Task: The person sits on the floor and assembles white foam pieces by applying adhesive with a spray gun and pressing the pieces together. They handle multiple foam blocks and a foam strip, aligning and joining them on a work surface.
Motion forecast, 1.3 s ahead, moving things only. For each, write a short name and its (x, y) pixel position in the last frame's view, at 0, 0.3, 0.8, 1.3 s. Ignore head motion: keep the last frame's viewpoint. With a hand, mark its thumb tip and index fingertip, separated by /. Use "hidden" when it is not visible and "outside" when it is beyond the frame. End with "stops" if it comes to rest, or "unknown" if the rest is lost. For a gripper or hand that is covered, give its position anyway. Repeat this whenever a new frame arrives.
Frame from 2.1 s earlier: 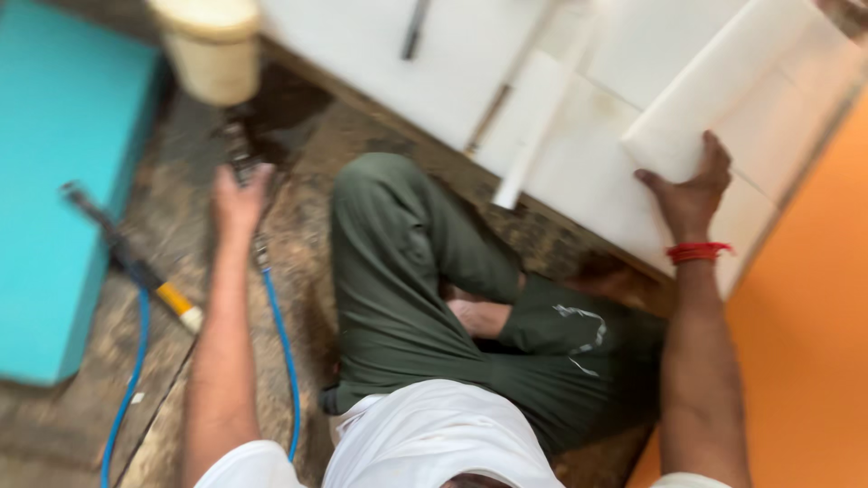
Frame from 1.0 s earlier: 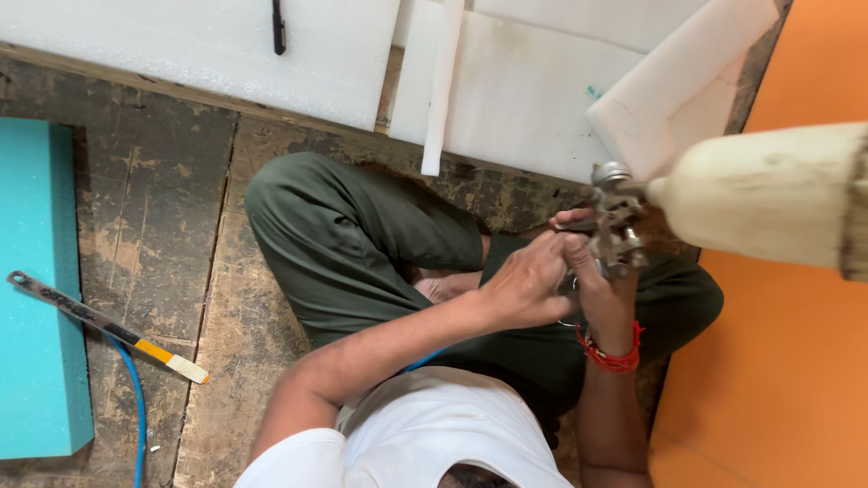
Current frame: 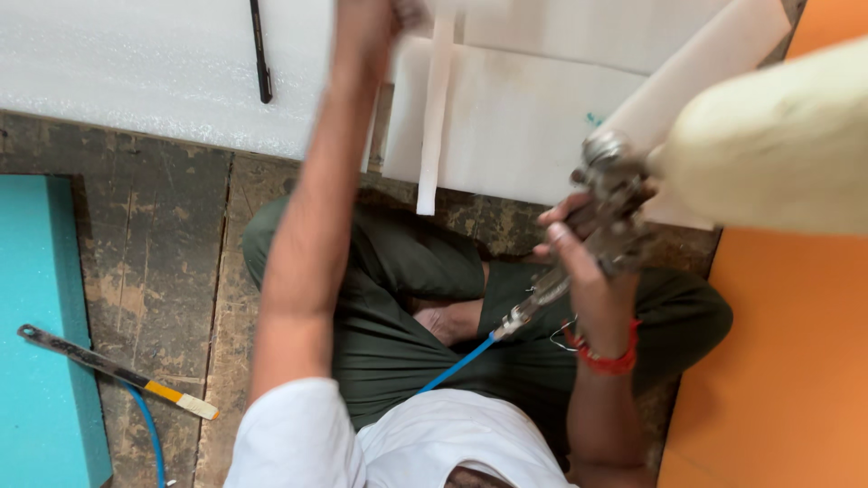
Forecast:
spray gun with cream cup: (658, 169) (757, 109) (681, 146) (615, 177)
narrow white foam strip: (435, 108) (444, 61) (386, 52) (349, 115)
right hand: (559, 224)/(571, 196) (651, 162)/(657, 147) (607, 191)/(610, 175) (578, 205)/(579, 197)

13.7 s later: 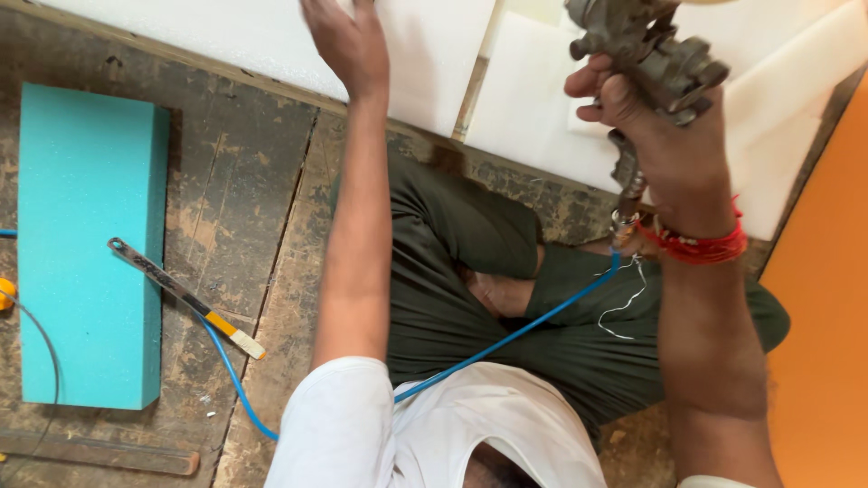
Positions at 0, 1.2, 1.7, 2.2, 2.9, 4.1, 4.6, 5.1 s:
spray gun with cream cup: (651, 41) hidden (164, 129) (203, 136) (206, 145) stops
flat rectangular white foam block: (586, 108) (586, 108) (586, 108) (586, 108) (586, 108) outside outside outside
right hand: (607, 86)/(596, 65) (269, 411)/(242, 328) (388, 392)/(360, 360) (536, 273)/(513, 245) (623, 123)/(645, 107) (601, 98)/(592, 49) (565, 39)/outside unknown

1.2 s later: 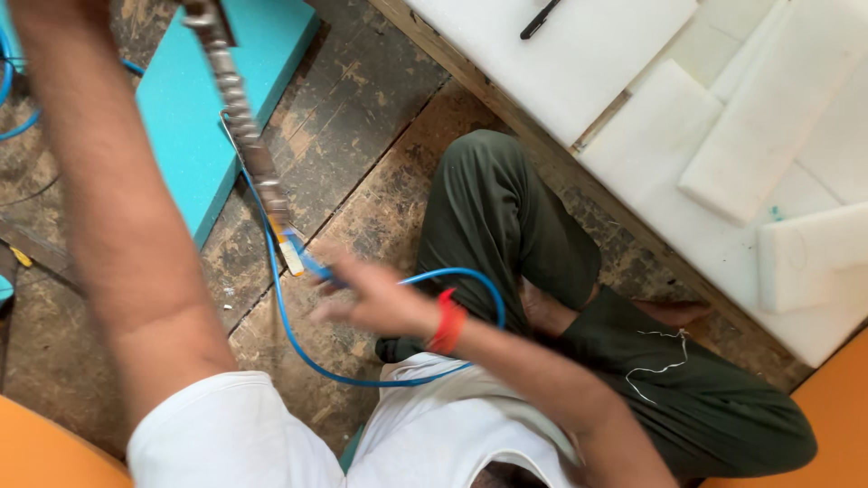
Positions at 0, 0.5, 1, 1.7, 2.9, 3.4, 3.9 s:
spray gun with cream cup: hidden (321, 38) (341, 60) (359, 65) stops
flat rectangular white foam block: (770, 108) (770, 108) (770, 108) (770, 108) outside (860, 43) outside
right hand: (312, 322)/(315, 239) (420, 353)/(400, 316) (605, 303)/(588, 270) (721, 206)/(745, 200) (736, 169)/(735, 126) (708, 108)/(784, 93) unknown

